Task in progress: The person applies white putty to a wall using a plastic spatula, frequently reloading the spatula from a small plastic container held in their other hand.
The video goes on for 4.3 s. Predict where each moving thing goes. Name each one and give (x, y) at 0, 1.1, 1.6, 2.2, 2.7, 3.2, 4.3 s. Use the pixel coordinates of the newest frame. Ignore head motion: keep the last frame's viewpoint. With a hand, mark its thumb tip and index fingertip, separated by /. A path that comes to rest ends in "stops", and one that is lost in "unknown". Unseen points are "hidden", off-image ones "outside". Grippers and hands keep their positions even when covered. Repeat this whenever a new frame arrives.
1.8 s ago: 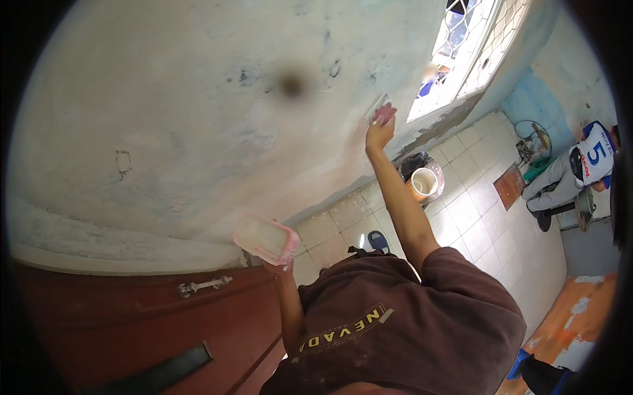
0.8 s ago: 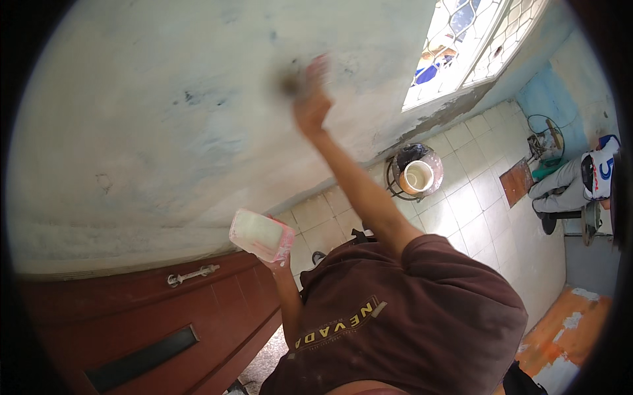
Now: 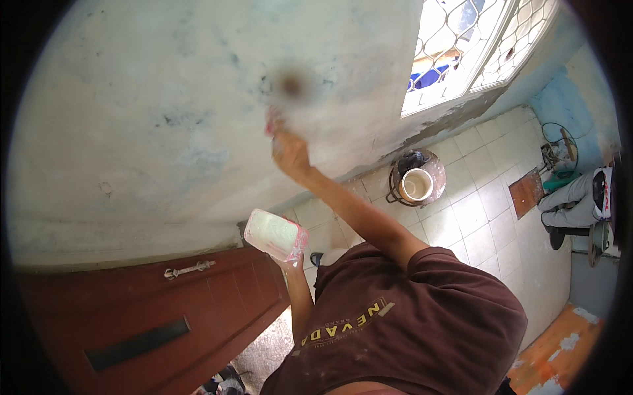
pink plastic putty container: (275, 235) (278, 221) (270, 226) (283, 203) (283, 218) (277, 218) hidden
red plastic spatula: (274, 122) (376, 90) (279, 154) (263, 45) outside (372, 50) (328, 118)
left hand: (263, 239)/(272, 221) (265, 228)/(272, 209) (259, 232)/(265, 212) (273, 214)/(279, 197) (274, 227)/(280, 212) (270, 226)/(276, 210) unknown
right hand: (285, 134)/(281, 117) (367, 93)/(371, 75) (296, 158)/(282, 143) (272, 65)/(261, 41) (387, 6)/outside (364, 57)/(364, 47) (326, 121)/(330, 120)

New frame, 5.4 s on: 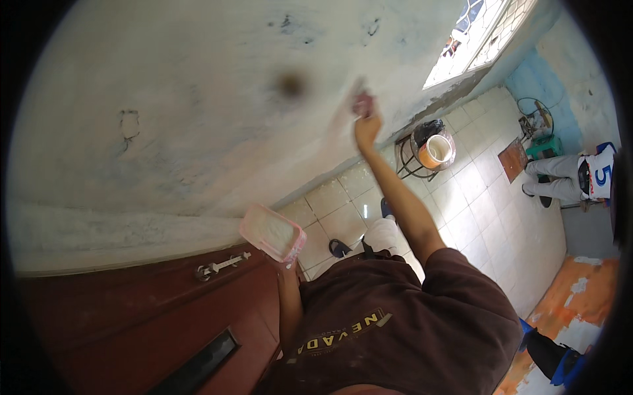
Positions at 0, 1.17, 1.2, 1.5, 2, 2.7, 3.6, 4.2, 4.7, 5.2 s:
pink plastic putty container: hidden (273, 230) (273, 230) (270, 234) (270, 229) (270, 232) (292, 232) (295, 224) stops
red plastic spatula: (363, 101) (355, 82) (360, 83) (277, 99) (343, 67) (316, 127) (295, 227) (297, 226) (292, 224) (293, 218)
right hand: (359, 103)/(357, 94) (354, 84)/(361, 80) (356, 86)/(362, 81) (294, 95)/(297, 85) (345, 71)/(350, 66) (321, 127)/(323, 126) (304, 230)/(295, 219) (305, 230)/(296, 216) (308, 229)/(293, 213) (306, 221)/(292, 207)

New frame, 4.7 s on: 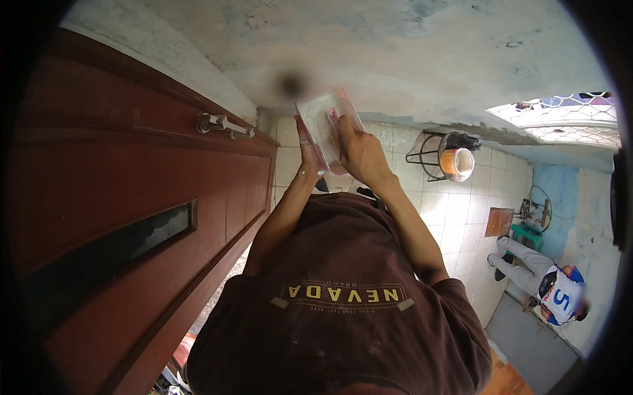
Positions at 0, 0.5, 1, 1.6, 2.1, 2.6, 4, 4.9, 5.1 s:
red plastic spatula: (334, 124) (341, 120) (339, 119) (335, 124) (326, 125) (350, 112) (328, 126) (354, 115) (334, 130)
left hand: (296, 117)/(330, 103) (297, 113)/(332, 98) (299, 117)/(331, 102) (299, 118)/(330, 105) (296, 117)/(333, 104) (302, 115)/(334, 101) (302, 114)/(333, 101) (307, 116)/(336, 102) (309, 120)/(334, 108)
right hand: (346, 139)/(344, 115) (351, 131)/(349, 109) (345, 123)/(348, 108) (344, 139)/(344, 109) (333, 132)/(334, 112) (351, 126)/(351, 107) (337, 131)/(335, 111) (355, 127)/(356, 102) (343, 137)/(340, 110)

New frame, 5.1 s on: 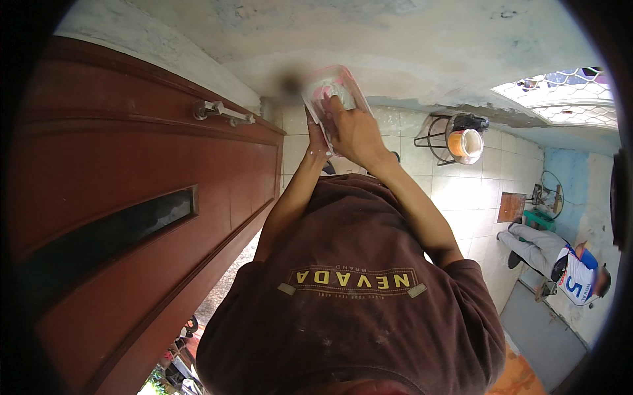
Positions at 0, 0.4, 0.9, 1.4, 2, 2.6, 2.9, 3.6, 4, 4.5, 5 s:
pink plastic putty container: (334, 102) (337, 101) (334, 105) (339, 104) (333, 102) (331, 97) (332, 99) (341, 90) (361, 89) (398, 83) (418, 103)
red plastic spatula: (328, 109) (336, 105) (341, 101) (349, 97) (340, 98) (326, 98) (335, 86) (335, 94) (368, 71) (412, 82) (481, 91)
left hand: (305, 102)/(330, 90) (306, 97)/(335, 83) (303, 96)/(333, 83) (304, 93)/(336, 78) (301, 91)/(333, 78) (306, 95)/(331, 83) (306, 92)/(334, 79) (311, 88)/(332, 76) (332, 78)/(357, 64) (368, 75)/(391, 64) (401, 99)/(413, 88)
right hand: (338, 115)/(334, 88) (349, 116)/(345, 89) (351, 108)/(352, 90) (352, 99)/(354, 88) (348, 102)/(349, 83) (332, 110)/(331, 87) (339, 93)/(344, 76) (341, 103)/(345, 87) (371, 87)/(373, 70) (418, 87)/(417, 74) (482, 93)/(474, 92)

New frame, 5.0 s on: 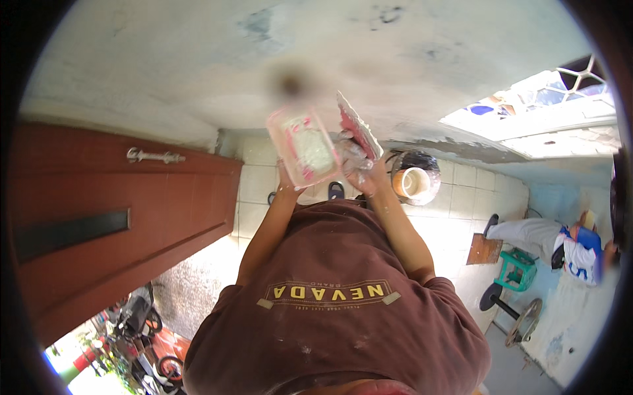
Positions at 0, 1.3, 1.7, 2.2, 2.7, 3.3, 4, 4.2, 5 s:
pink plastic putty container: (305, 146) (222, 136) (204, 138) (199, 141) (206, 137) (209, 135) (227, 138) (230, 143) (218, 150)
red plastic spatula: (358, 128) outside (314, 39) (321, 62) (316, 37) (279, 15) (225, 44) (229, 79) (318, 96)
left hand: (282, 145)/(303, 130) (203, 140)/(219, 126) (185, 137)/(203, 125) (185, 140)/(201, 127) (188, 134)/(205, 125) (191, 133)/(210, 124) (208, 138)/(227, 128) (213, 141)/(230, 131) (202, 155)/(218, 140)
right hand: (360, 130)/(346, 130) (356, 10)/(341, 2) (323, 31)/(311, 29) (313, 58)/(316, 62) (290, 48)/(301, 45) (265, 28)/(276, 20) (212, 63)/(222, 50) (230, 80)/(235, 75) (311, 83)/(313, 83)

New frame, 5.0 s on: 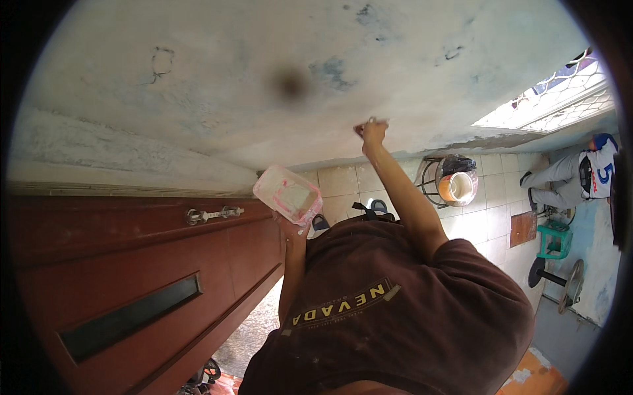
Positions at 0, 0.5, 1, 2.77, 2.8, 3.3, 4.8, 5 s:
pink plastic putty container: (288, 195) (289, 197) (292, 197) (276, 199) (277, 198) (267, 197) stops
red plastic spatula: (370, 126) (344, 134) (279, 120) (345, 21) (360, 15) (337, 101) (277, 109) (415, 99)
left hand: (272, 203)/(285, 185) (271, 205)/(283, 187) (277, 208)/(287, 189) (263, 207)/(272, 190) (264, 205)/(273, 188) (251, 206)/(261, 191) (246, 197)/(260, 185) (243, 201)/(256, 188)
right hand: (361, 115)/(363, 115) (340, 131)/(339, 127) (282, 130)/(282, 120) (372, 29)/(347, 27) (380, 25)/(352, 21) (326, 104)/(326, 105) (283, 117)/(284, 101) (400, 99)/(408, 96)

